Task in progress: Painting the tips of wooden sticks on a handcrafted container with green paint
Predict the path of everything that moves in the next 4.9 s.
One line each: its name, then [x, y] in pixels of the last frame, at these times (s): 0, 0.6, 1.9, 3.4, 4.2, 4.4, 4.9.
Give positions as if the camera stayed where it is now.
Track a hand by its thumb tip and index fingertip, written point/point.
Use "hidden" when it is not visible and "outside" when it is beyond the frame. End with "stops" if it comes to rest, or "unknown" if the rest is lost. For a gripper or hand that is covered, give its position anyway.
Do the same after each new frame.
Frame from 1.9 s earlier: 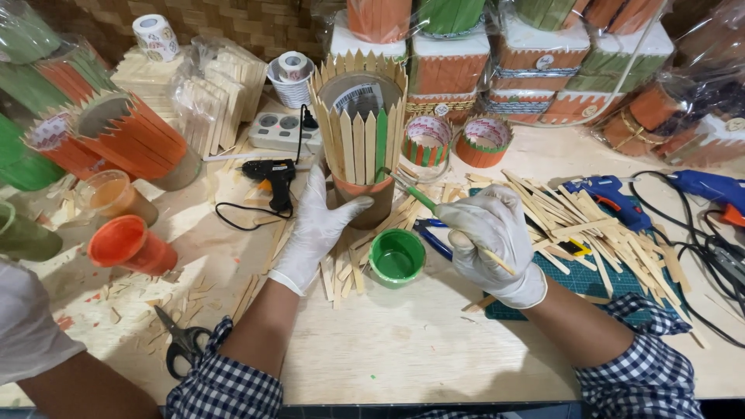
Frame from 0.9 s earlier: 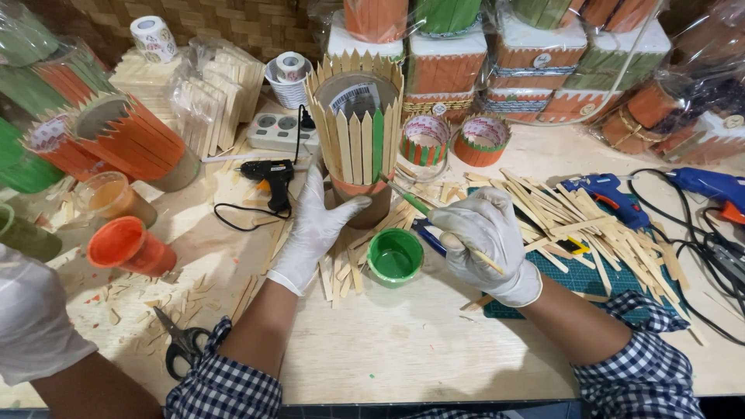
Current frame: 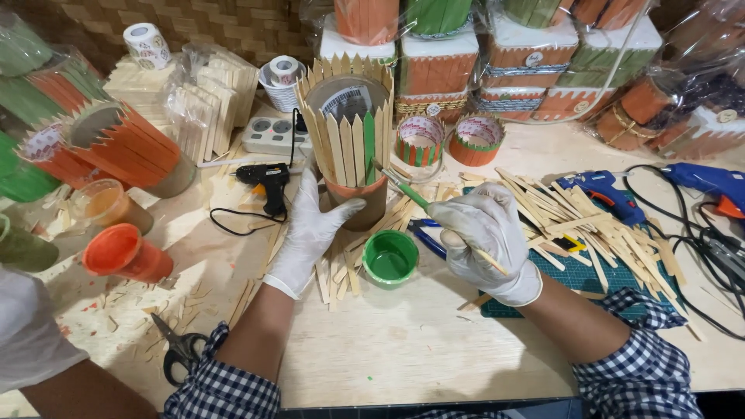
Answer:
green-handled paintbrush: [442, 218] [438, 222] [708, 198] [525, 202] [417, 236] [408, 236] [436, 211]
left hand: [374, 199]/[329, 148] [382, 196]/[333, 146] [366, 207]/[332, 152] [374, 207]/[338, 150] [391, 205]/[351, 159] stops
right hand: [439, 239]/[431, 210] [437, 235]/[429, 216] outside/[690, 179] [526, 203]/[518, 191] [417, 226]/[416, 229] [410, 231]/[412, 228] [440, 196]/[434, 205]

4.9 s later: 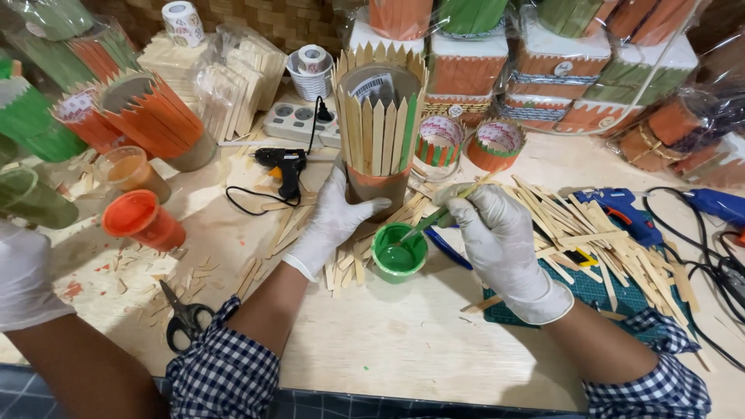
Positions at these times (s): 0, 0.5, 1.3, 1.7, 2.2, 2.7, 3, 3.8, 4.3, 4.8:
green-handled paintbrush: [446, 211] [461, 207] [513, 187] [516, 191] [480, 200] [463, 196] [457, 194] stops
right hand: [451, 196]/[444, 204] [456, 198]/[447, 211] [511, 184]/[502, 181] [530, 207]/[515, 184] [489, 212]/[474, 204] [471, 203]/[459, 199] [463, 196]/[452, 196] [468, 194]/[460, 196] [472, 193]/[460, 194] [458, 198]/[453, 192]

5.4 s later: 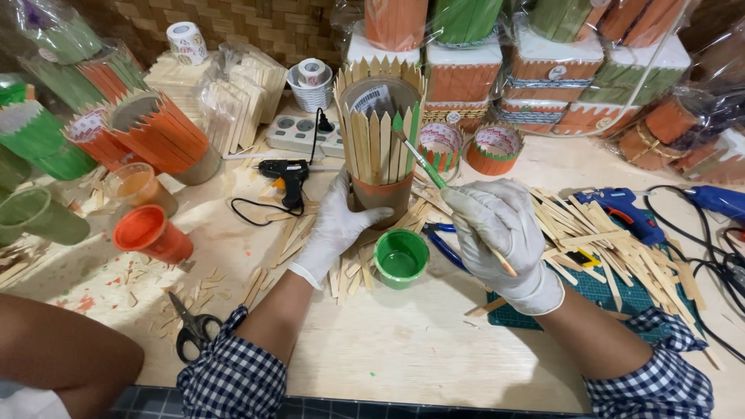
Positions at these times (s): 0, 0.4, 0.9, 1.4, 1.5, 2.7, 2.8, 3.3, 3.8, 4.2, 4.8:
green-handled paintbrush: [453, 199] [459, 205] [457, 220] [455, 206] [455, 204] [462, 226] [448, 225] [426, 233] [437, 230] [447, 219] [464, 221]
right hand: [452, 195]/[446, 196] [463, 208]/[455, 203] [460, 217]/[449, 211] [458, 207]/[448, 199] [458, 206]/[450, 198] [452, 221]/[449, 226] [433, 227]/[433, 231] [411, 238]/[417, 234] [425, 231]/[425, 235] [431, 220]/[433, 226] [454, 223]/[454, 224]

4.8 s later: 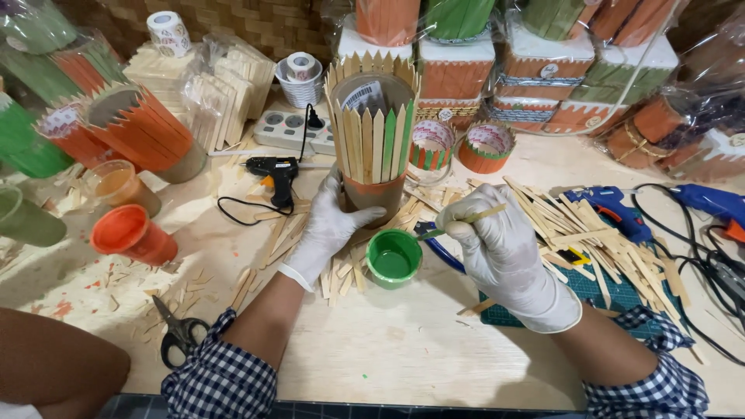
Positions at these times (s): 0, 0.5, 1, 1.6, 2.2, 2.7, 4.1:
green-handled paintbrush: [459, 223] [484, 215] [469, 202] [465, 211] [461, 207] [465, 209] [464, 221]
right hand: [448, 226]/[448, 226] [475, 214]/[474, 204] [467, 214]/[467, 197] [460, 212]/[463, 201] [458, 211]/[458, 202] [465, 217]/[463, 201] [461, 214]/[460, 213]

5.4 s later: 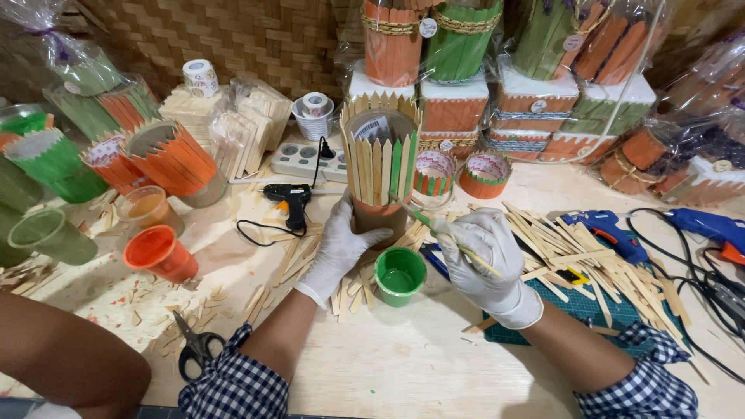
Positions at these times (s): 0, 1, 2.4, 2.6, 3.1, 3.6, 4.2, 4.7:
right hand: [442, 231]/[442, 235] [450, 231]/[449, 234] [450, 226]/[449, 229] [449, 227]/[448, 232] [448, 230]/[443, 230] [454, 226]/[452, 220] [454, 229]/[449, 223] [445, 232]/[445, 233]

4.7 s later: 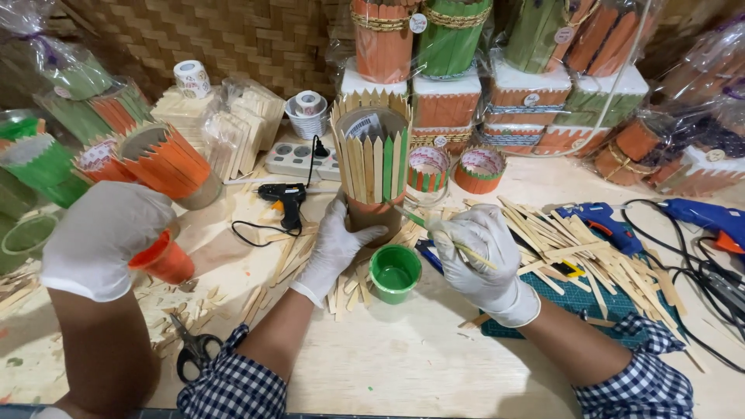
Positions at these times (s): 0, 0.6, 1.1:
green-handled paintbrush: [440, 233] [455, 226] [452, 232]
right hand: [439, 229]/[438, 231] [455, 225]/[450, 224] [452, 228]/[449, 226]

